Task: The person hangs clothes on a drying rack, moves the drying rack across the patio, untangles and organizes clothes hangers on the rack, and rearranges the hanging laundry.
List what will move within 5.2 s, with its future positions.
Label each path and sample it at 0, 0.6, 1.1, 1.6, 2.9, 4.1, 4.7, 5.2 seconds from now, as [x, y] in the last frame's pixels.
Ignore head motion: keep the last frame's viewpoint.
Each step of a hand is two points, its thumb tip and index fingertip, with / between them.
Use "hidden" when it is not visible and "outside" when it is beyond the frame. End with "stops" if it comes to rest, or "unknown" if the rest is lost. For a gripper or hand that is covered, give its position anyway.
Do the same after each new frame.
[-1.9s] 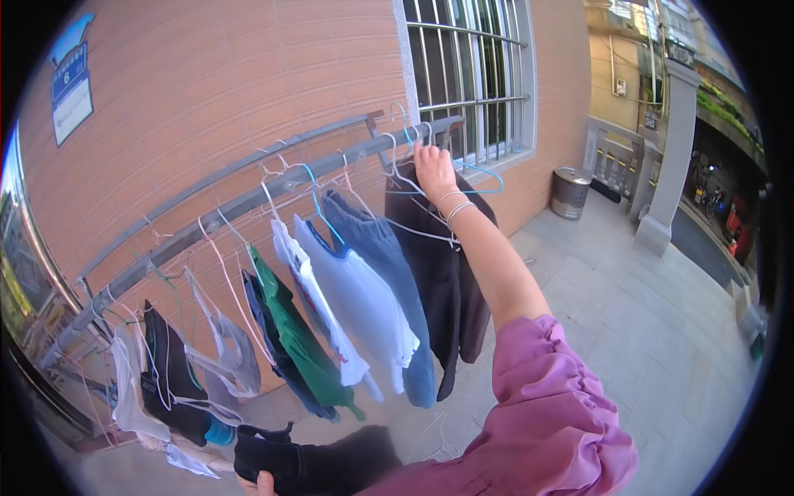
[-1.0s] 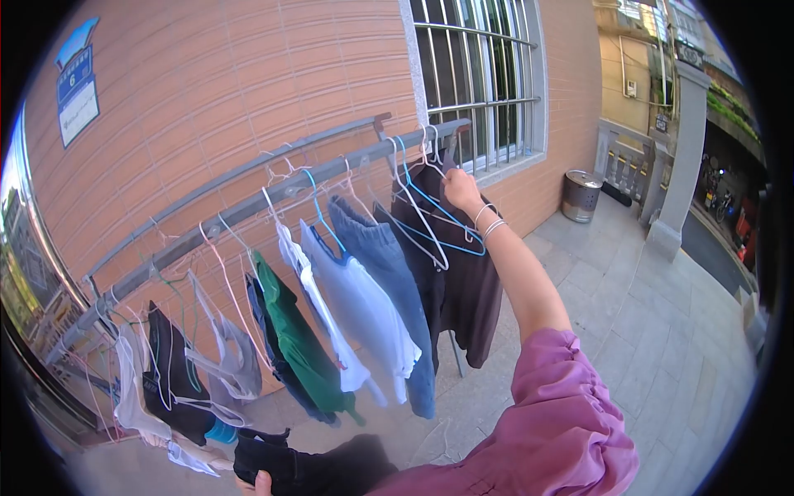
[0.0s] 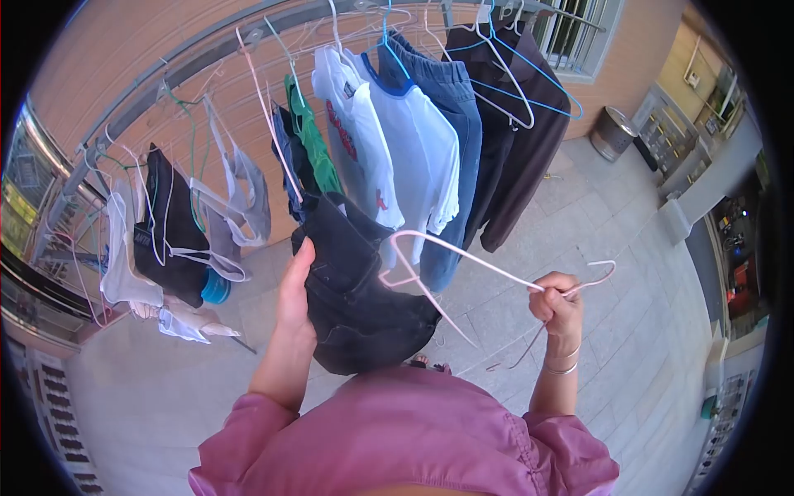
black trousers: [360, 298] [360, 312] [350, 326] [318, 328] [327, 321] [521, 299] [565, 291] [534, 207]
pale pink trouser hanger: [484, 291] [437, 295] [425, 307] [339, 255] [336, 250] [585, 260] [590, 195] [549, 91]
left hand: [300, 240]/[334, 225] [321, 311]/[303, 235] [271, 316]/[307, 305] [194, 306]/[207, 278] [206, 316]/[208, 291] [411, 298]/[419, 275] [457, 226]/[460, 199] [429, 236]/[420, 208]
right hand: [553, 291]/[532, 291] [517, 279]/[491, 278] [404, 268]/[395, 264] [420, 276]/[414, 269] [428, 298]/[435, 288] [662, 322]/[658, 336] [663, 256]/[655, 271] [629, 127]/[617, 134]

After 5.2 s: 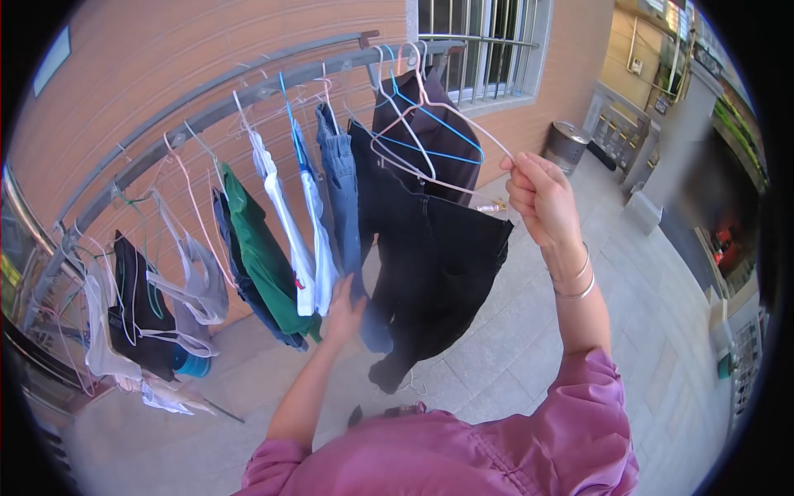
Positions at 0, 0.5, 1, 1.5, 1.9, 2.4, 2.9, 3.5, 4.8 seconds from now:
black trousers: [428, 267] [377, 239] [387, 251] [381, 238] [385, 231] [379, 225] [384, 233] stops
pale pink trouser hanger: [432, 143] [375, 115] [386, 158] [377, 109] [381, 118] [368, 129] [370, 139] stops
light blue wire hanger: [419, 126] [419, 126] [419, 126] [419, 126] [419, 126] [419, 126] [411, 128] [490, 110] [204, 285]
left hand: [363, 300]/[351, 275] [358, 305]/[345, 280] [357, 303]/[345, 278] [353, 305]/[341, 279] [354, 307]/[342, 280] [355, 306]/[343, 279] [361, 335]/[351, 310] [341, 378]/[332, 362] [200, 417]/[198, 407]
right hand: [520, 154]/[507, 167] [410, 114]/[400, 121] [424, 187]/[411, 194] [417, 106]/[401, 113] [421, 124]/[408, 131] [391, 151]/[383, 158] [445, 137]/[452, 138] [557, 185]/[555, 175] [233, 341]/[234, 329]

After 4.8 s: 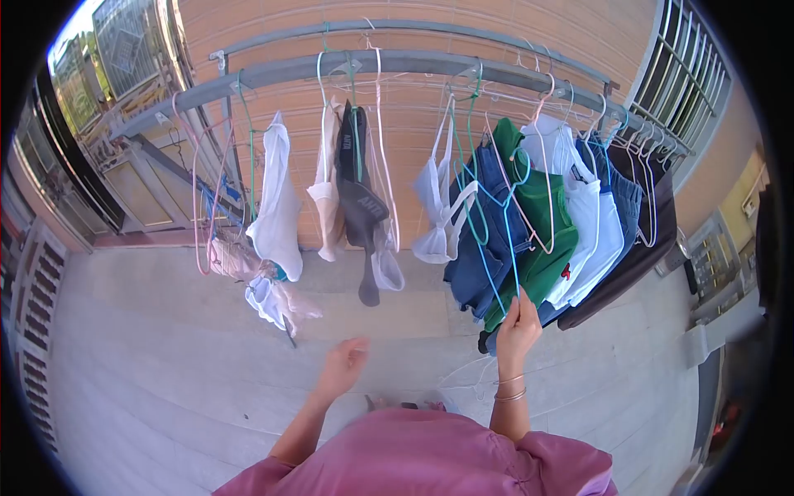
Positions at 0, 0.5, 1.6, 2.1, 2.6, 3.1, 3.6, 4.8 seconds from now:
light blue wire hanger: [499, 229] [489, 110] hidden hidden hidden hidden hidden hidden
thin white wire hanger: [471, 374] [471, 374] [471, 374] [471, 374] [471, 374] [471, 374] [473, 377] [509, 392]
left hand: [365, 355]/[365, 342] [324, 382]/[323, 374] [340, 360]/[338, 352] [387, 368]/[388, 363] [421, 413]/[419, 409] [451, 400]/[450, 396] [452, 404]/[451, 398] [504, 430]/[503, 430]
right hand: [518, 300]/[521, 289] [494, 129]/[495, 126] [481, 151]/[483, 148] [482, 434]/[481, 434] [462, 454]/[467, 449] [467, 467]/[479, 461] [470, 465]/[479, 460] [495, 415]/[494, 415]

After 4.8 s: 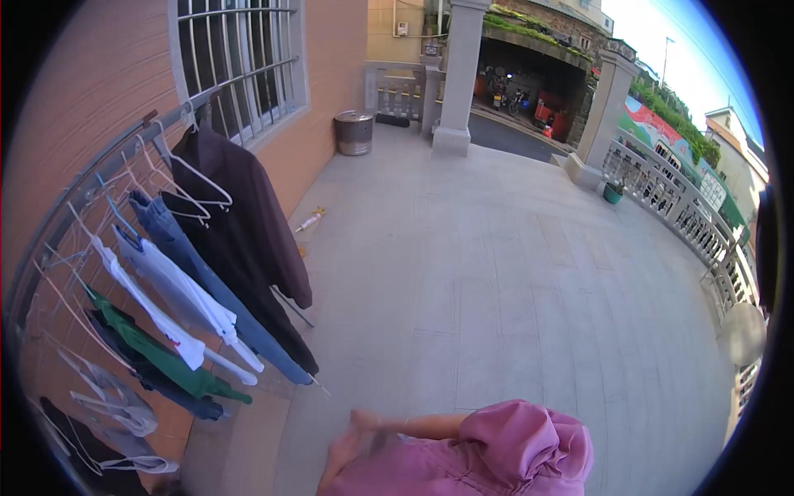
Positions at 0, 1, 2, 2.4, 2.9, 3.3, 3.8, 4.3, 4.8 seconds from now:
thin white wire hanger: [333, 399] [231, 444] [71, 309] [42, 283] hidden hidden hidden hidden hidden
gray metal drying rack: [62, 223] [62, 223] [62, 223] [62, 223] [62, 223] [62, 223] [62, 223] [32, 332] hidden
left hand: [355, 435]/[358, 432] outside outside outside outside unknown
right hand: [350, 423]/[352, 422] [203, 438]/[209, 432] [57, 311]/[60, 312] [40, 275]/[43, 278] [52, 302]/[55, 293] [122, 371]/[124, 379] [192, 422]/[195, 424] outside outside

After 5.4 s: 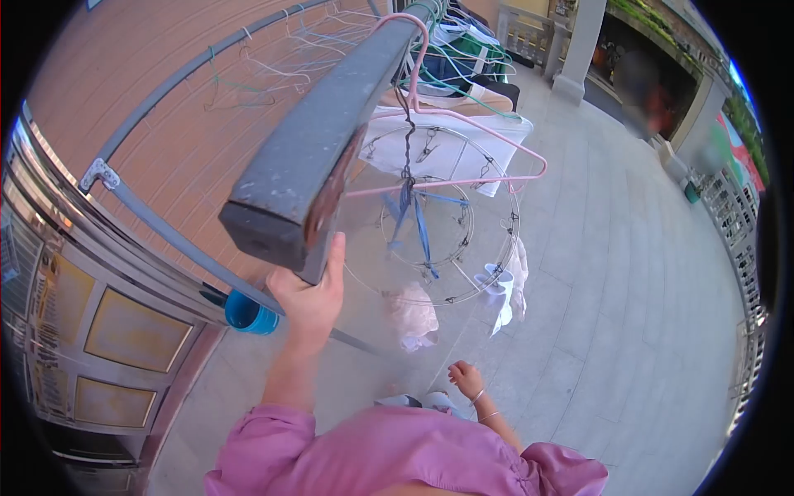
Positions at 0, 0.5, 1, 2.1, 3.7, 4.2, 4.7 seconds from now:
gray metal drying rack: [366, 74] [427, 104] [436, 126] [328, 9] stops
darker blue wire hanger: hidden hidden hidden hidden hidden [220, 239] [235, 204]
left hand: [333, 238]/[325, 267] [480, 236]/[465, 245] [503, 268]/[485, 267] [172, 381]/[157, 370] unknown
right hand: [452, 368]/[450, 371] [508, 387]/[506, 388] [500, 386]/[499, 386] [254, 338]/[250, 335] unknown

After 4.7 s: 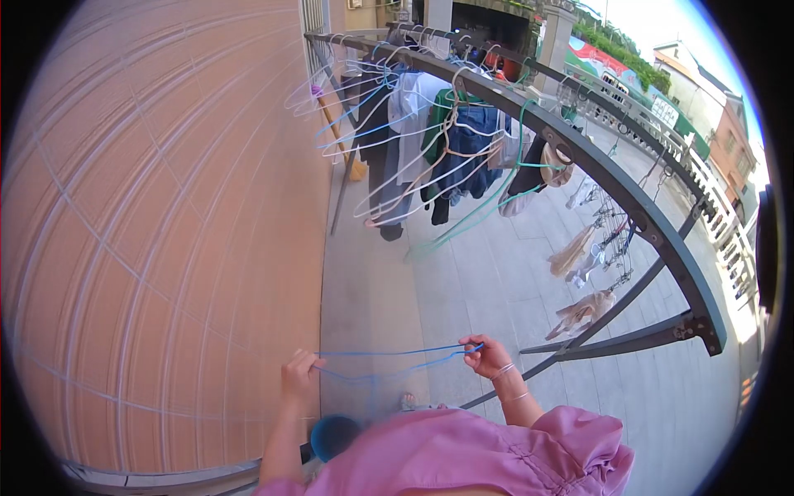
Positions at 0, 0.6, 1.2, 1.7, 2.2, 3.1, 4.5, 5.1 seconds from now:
light blue wire hanger: [362, 118] [362, 118] [362, 118] [362, 118] [376, 126] [385, 129] [381, 122] [383, 115]
darker blue wire hanger: [391, 363] [334, 280] [438, 136] [394, 142] [400, 105] [399, 135] stops
white plastic-coated hanger: [370, 134] [370, 134] [370, 134] [382, 110] [377, 123] [381, 124] [382, 117] [372, 95]
peach hanger: [428, 186] [428, 186] [428, 186] [428, 186] [428, 186] [421, 185] [466, 192] [468, 210]
pale whitish hanger: [416, 176] [416, 176] [416, 176] [416, 176] [416, 176] [416, 176] [416, 176] [431, 155]
left hand: [318, 360]/[315, 363] [259, 232]/[267, 244] [340, 116]/[326, 101] [380, 118]/[373, 121] [382, 119]/[376, 125] [381, 133]/[387, 126] [361, 120]/[371, 123] [420, 173]/[423, 175]
right hand: [476, 335]/[463, 340] [447, 322]/[440, 327] [608, 139]/[569, 171] [450, 116]/[451, 137] [417, 80]/[421, 99] [415, 171]/[421, 162] [446, 148]/[448, 144] [448, 162]/[452, 152]

